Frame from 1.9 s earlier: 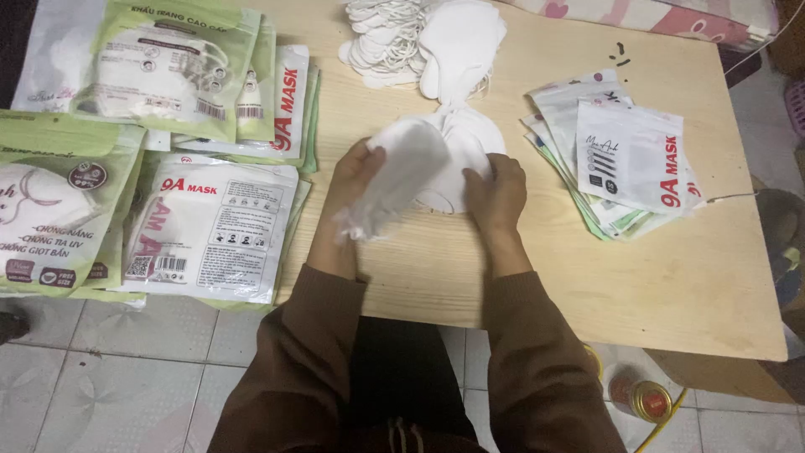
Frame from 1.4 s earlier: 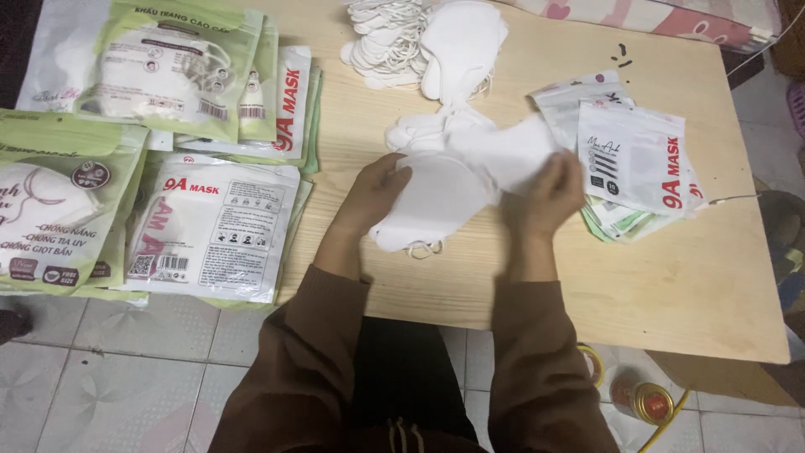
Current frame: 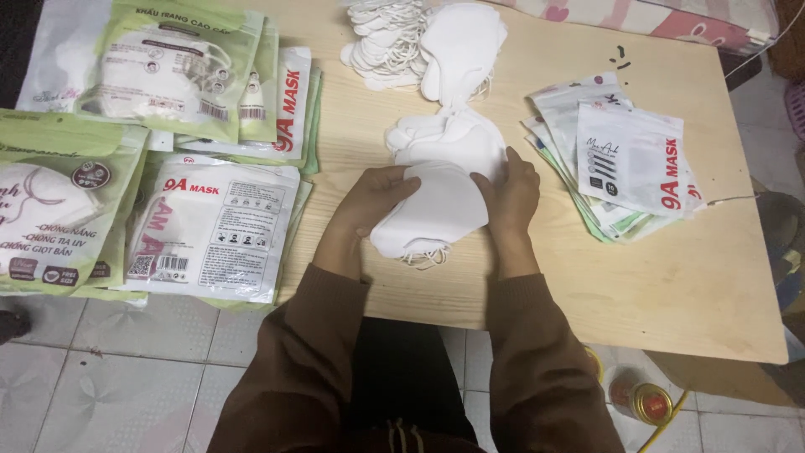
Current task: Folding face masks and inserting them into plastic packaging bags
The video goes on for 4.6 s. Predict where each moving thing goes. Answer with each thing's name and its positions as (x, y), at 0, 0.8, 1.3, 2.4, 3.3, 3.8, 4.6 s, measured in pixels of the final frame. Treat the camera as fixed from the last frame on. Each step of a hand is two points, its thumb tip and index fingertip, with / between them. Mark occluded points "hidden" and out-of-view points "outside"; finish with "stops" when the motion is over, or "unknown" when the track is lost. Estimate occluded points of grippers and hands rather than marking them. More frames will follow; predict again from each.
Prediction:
left hand: (420, 181)/(423, 172) (418, 181)/(423, 174) (417, 178)/(418, 173) (416, 176)/(418, 171) (407, 169)/(411, 164) (418, 174)/(418, 165) (397, 157)/(402, 145)
right hand: (477, 177)/(511, 151) (492, 164)/(508, 155) (533, 159)/(535, 155) (474, 172)/(499, 153) (469, 185)/(473, 165) (460, 189)/(460, 170) (461, 202)/(471, 203)

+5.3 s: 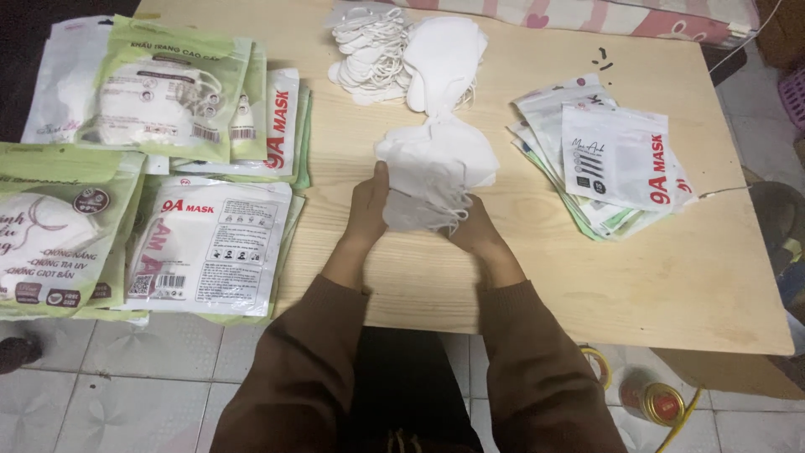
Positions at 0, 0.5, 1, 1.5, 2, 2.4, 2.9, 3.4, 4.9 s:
stack of white face masks: (424, 191) (428, 197) (426, 211) (423, 222) (443, 163) (413, 205) (406, 207) stops
left hand: (376, 165)/(401, 180) (384, 168)/(393, 173) (370, 151)/(397, 176) (413, 200)/(420, 184) (373, 152)/(366, 136) (380, 158)/(398, 155) (377, 155)/(405, 170) (377, 155)/(407, 168) (379, 156)/(404, 164)
right hand: (431, 215)/(432, 199) (427, 214)/(427, 196) (434, 201)/(431, 177) (466, 177)/(468, 154) (466, 175)/(482, 164) (415, 206)/(427, 189) (435, 196)/(422, 191) (433, 197)/(427, 181) (420, 210)/(420, 179)

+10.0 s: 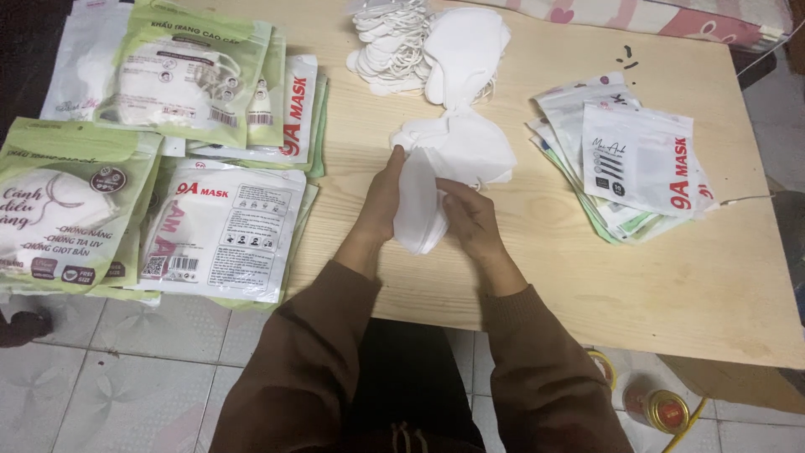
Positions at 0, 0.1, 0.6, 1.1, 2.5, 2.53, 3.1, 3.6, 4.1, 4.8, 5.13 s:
stack of white face masks: (419, 201) (419, 201) (420, 201) (425, 200) (432, 186) (431, 191) (403, 207) (473, 203) (548, 199) (559, 203) (560, 204)
white plastic bag with red 9A MASK print: (636, 160) (636, 160) (636, 160) (636, 160) (636, 160) (636, 160) (634, 163) (539, 241) (412, 240) (397, 255) (390, 270)
left hand: (398, 150)/(416, 163) (398, 150)/(416, 163) (398, 150)/(415, 162) (399, 148)/(408, 173) (389, 148)/(367, 137) (404, 153)/(380, 138) (591, 200)/(593, 203) (479, 190)/(493, 186) (372, 202)/(385, 174) (463, 308)/(464, 255) (425, 346)/(447, 291)
right hand: (446, 197)/(433, 180) (443, 203)/(434, 181) (435, 206)/(431, 179) (431, 202)/(445, 161) (454, 199)/(452, 180) (452, 201)/(449, 182) (436, 213)/(430, 190) (457, 202)/(460, 179) (561, 221)/(576, 201) (572, 230)/(584, 212) (574, 230)/(586, 212)

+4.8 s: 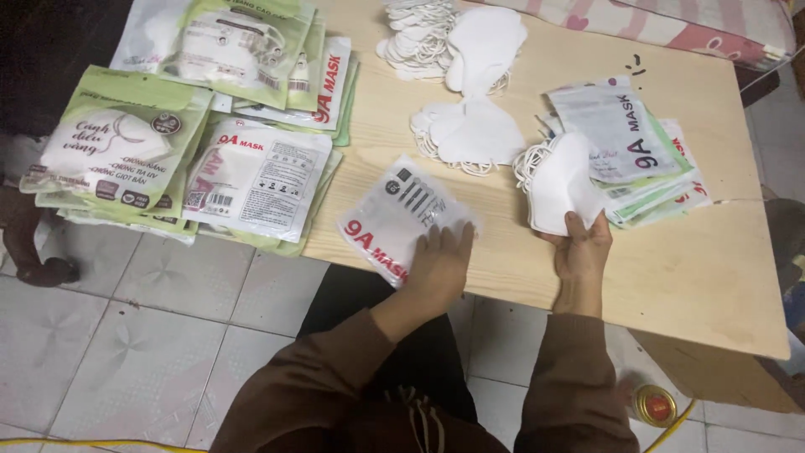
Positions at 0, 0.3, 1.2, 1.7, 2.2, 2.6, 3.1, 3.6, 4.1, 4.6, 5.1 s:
stack of white face masks: (560, 185) (560, 185) (504, 248) (488, 264) (482, 257) hidden hidden hidden hidden hidden hidden
white plastic bag with red 9A MASK print: (406, 224) (400, 235) (403, 219) (405, 202) (427, 212) (442, 226) (455, 235) (469, 249) (452, 294) (461, 265) (463, 237)
left hand: (463, 273)/(468, 224) (426, 303)/(450, 253) (442, 240)/(448, 217) (442, 227)/(447, 205) (458, 249)/(469, 219) (481, 273)/(490, 240) (459, 311)/(493, 256) (444, 268)/(443, 273) (418, 249)/(409, 275) (428, 246)/(430, 246) (413, 276)/(414, 251)
right hand: (570, 210)/(582, 194) (571, 209)/(584, 194) (525, 262)/(530, 241) (514, 268)/(511, 245) (499, 259)/(499, 239) (475, 264)/(476, 252) (478, 266)/(479, 261) (541, 287)/(577, 220) (493, 268)/(504, 260) (483, 266)/(490, 253) (491, 230)/(497, 219)

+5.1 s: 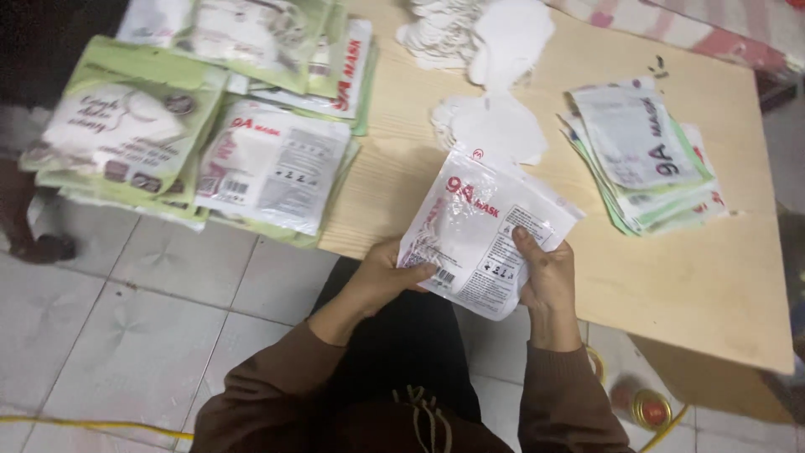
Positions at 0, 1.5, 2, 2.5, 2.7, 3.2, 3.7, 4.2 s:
white plastic bag with red 9A MASK print: (484, 233) (281, 160) stops
stack of white face masks: hidden (492, 125) (492, 125) (481, 161) (475, 164) (477, 173) (476, 168) (461, 150)
left hand: (433, 271)/(433, 246) (444, 159)/(437, 138) (440, 116)/(434, 99) (461, 116)/(467, 119) (466, 132)/(472, 130) (467, 142)/(471, 136) (456, 135)/(464, 136) (431, 126)/(437, 133)
right hand: (513, 226)/(520, 215) (529, 128)/(539, 119) (510, 141)/(554, 110) (508, 150)/(514, 134) (511, 142)/(518, 129) (506, 143)/(557, 115) (542, 135)/(554, 127) (619, 133)/(624, 129)

